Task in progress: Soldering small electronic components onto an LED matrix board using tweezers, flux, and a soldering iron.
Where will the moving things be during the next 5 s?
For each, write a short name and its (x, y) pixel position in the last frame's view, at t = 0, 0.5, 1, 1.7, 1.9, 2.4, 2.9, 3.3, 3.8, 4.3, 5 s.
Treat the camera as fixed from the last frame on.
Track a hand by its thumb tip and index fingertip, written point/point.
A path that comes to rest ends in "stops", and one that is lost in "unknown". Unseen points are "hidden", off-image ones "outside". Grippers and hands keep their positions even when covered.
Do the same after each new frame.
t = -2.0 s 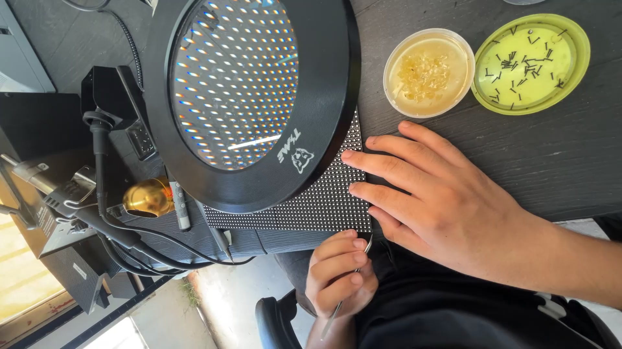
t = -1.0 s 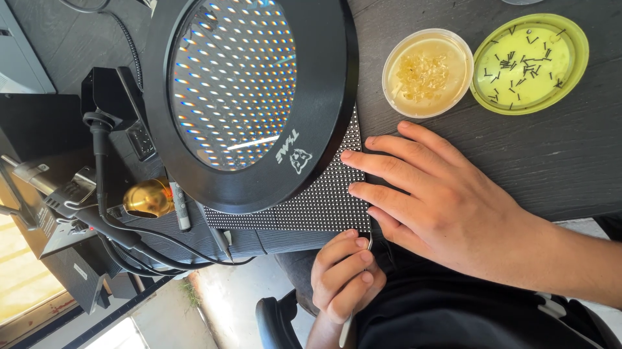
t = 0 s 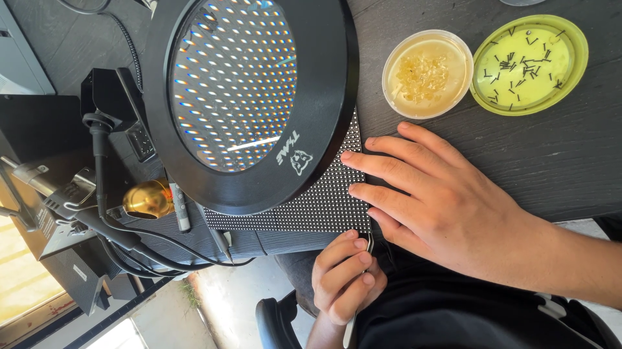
silver curved tweezers: (357, 301) (359, 299) (361, 300) (323, 309) (309, 314) (300, 297) (300, 293) (298, 293) stops
left hand: (373, 259)/(365, 280) (373, 258)/(365, 280) (372, 260)/(367, 282) (353, 292)/(330, 298) (333, 304)/(315, 308) (307, 292)/(314, 289) (308, 286)/(311, 284) (305, 286)/(308, 285) stops
right hand: (367, 203)/(355, 190) (368, 204)/(356, 191) (370, 204)/(358, 192) (331, 280)/(311, 244) (325, 262)/(322, 255) (322, 232)/(322, 222) (322, 228)/(319, 222) (324, 226)/(321, 223) (320, 230)/(320, 222) stops

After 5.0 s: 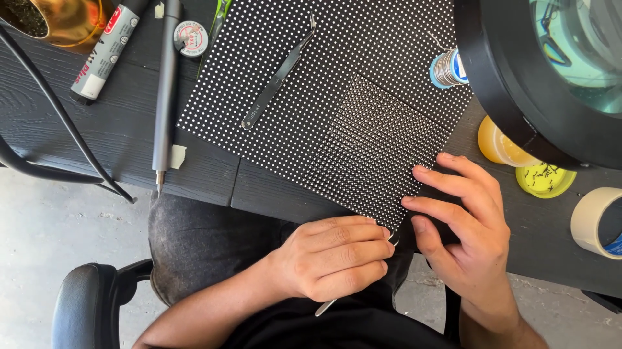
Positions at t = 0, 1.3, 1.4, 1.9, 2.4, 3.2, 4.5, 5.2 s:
silver curved tweezers: (358, 275) (357, 282) (358, 282) (352, 294) (350, 311) (357, 277) (359, 267) (358, 267)
left hand: (382, 267)/(383, 266) (382, 274)/(385, 271) (383, 275)/(385, 272) (383, 293)/(383, 286) (382, 285)/(375, 298) (382, 270)/(380, 270) (382, 257)/(380, 257) (381, 256)/(379, 256)
right hand: (420, 212)/(406, 202) (420, 215)/(408, 206) (423, 217)/(408, 206) (418, 239)/(410, 219) (432, 246)/(435, 249) (443, 229)/(420, 236) (437, 224)/(417, 233) (435, 224)/(416, 233)

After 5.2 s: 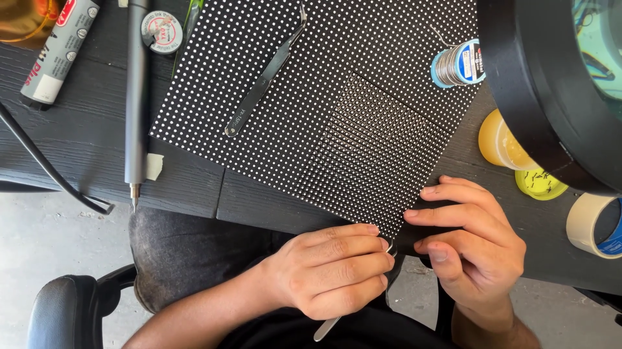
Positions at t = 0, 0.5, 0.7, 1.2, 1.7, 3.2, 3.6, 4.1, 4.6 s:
silver curved tweezers: (358, 293) (358, 293) (357, 293) (356, 293) (358, 293) (360, 308) (360, 334) (366, 343) outside
left hand: (383, 281)/(380, 280) (380, 281)/(382, 281) (381, 281)/(382, 280) (382, 280)/(381, 281) (382, 282)/(382, 281) (385, 293)/(387, 293) (392, 318)/(392, 321) (388, 315)/(395, 330) outside
right hand: (441, 246)/(418, 249) (439, 249)/(418, 248) (441, 248)/(417, 249) (440, 249)/(416, 249) (440, 249)/(419, 249) (441, 255)/(417, 255) (404, 300)/(405, 266) (502, 303)/(538, 310) (520, 225)/outside

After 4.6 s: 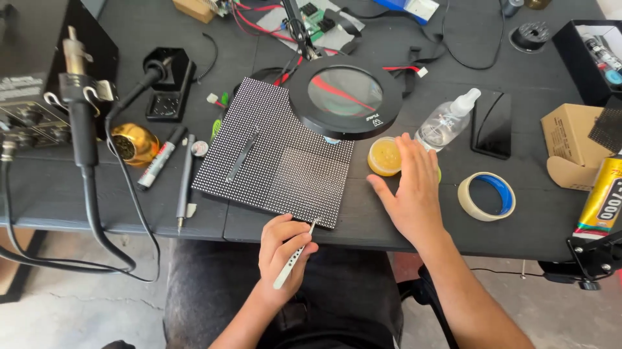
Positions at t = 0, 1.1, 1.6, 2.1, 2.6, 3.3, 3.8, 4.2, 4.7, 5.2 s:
silver curved tweezers: (294, 257) (365, 194) (370, 198) (369, 197) (366, 196) (359, 191) (311, 188) (318, 248) (318, 229) (321, 227)
round tub of yellow flux: (386, 156) (375, 181) (376, 181) (378, 181) (378, 181) (379, 180) (376, 181) (375, 169) (372, 162) (372, 162)
left hand: (312, 246)/(308, 238) (370, 194)/(380, 177) (373, 197)/(382, 186) (373, 195)/(380, 187) (371, 195)/(377, 187) (366, 188)/(370, 183) (316, 187)/(314, 184) (331, 246)/(323, 245) (324, 224)/(322, 223) (330, 223)/(326, 219)
right hand: (371, 177)/(397, 140) (375, 187)/(402, 155) (376, 188)/(401, 157) (377, 187)/(402, 159) (375, 189)/(400, 158) (371, 190)/(402, 158) (365, 194)/(384, 153) (366, 184)/(380, 150) (346, 206)/(343, 205) (343, 207)/(340, 205)

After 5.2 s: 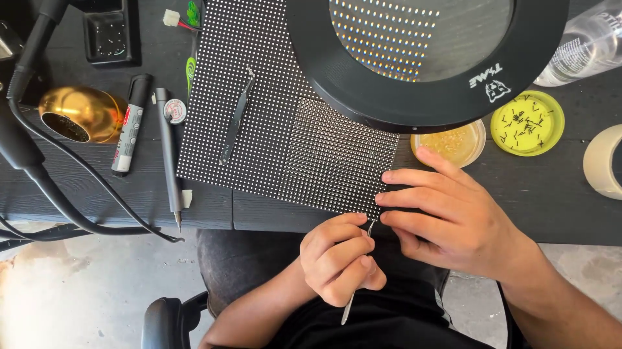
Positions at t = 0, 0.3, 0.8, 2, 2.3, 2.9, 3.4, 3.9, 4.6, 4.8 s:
silver curved tweezers: (358, 273) (359, 273) (340, 269) (407, 244) (404, 245) (397, 241) (352, 283) (369, 279) stops
round tub of yellow flux: (448, 142) (448, 142) (448, 142) (457, 190) (462, 192) (464, 195) (462, 168) (454, 152) stops
left hand: (372, 268)/(365, 258) (373, 268)/(364, 260) (349, 264)/(344, 257) (432, 245)/(437, 238) (426, 244)/(434, 243) (424, 245)/(424, 241) (373, 289)/(368, 282) (384, 272)/(378, 273) (382, 265)/(377, 267) (379, 268)/(376, 267)
right hand: (392, 226)/(387, 221) (387, 231)/(373, 221) (385, 246)/(387, 229) (428, 207)/(474, 176) (427, 207)/(479, 178) (428, 203)/(478, 175) (426, 182)/(457, 140) (421, 252)/(416, 239) (397, 241)/(388, 228) (397, 239)/(388, 228)

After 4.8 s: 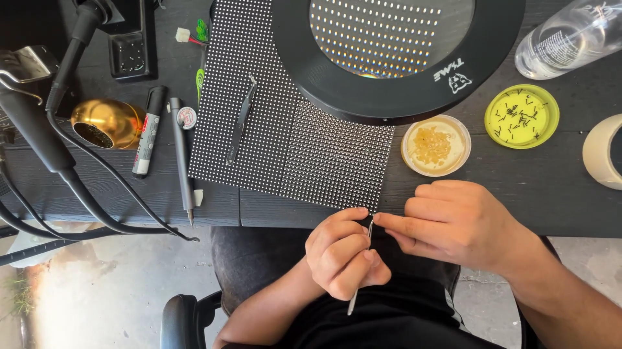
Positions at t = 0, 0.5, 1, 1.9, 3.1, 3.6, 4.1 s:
silver curved tweezers: (362, 266) (329, 254) (322, 245) (244, 132) (260, 129) stops
black-handled soldering iron: (80, 41) (80, 41) (80, 41) (80, 41) (178, 206) (237, 209) (273, 208)
blue spool of solder wire: (369, 76) (369, 76) (369, 76) (369, 76) (371, 67) (414, 168) (413, 210)
left hand: (369, 255)/(365, 254) (341, 250)/(334, 251) (328, 247)/(323, 243) (217, 177)/(215, 168) (14, 342)/(53, 298) (155, 248)/(161, 239) (222, 212)/(223, 206)
right hand: (389, 230)/(379, 218) (388, 227)/(375, 222) (384, 236)/(388, 232) (392, 208)/(401, 170) (346, 120)/(382, 123) (375, 201)/(376, 183) (386, 214)/(399, 200)

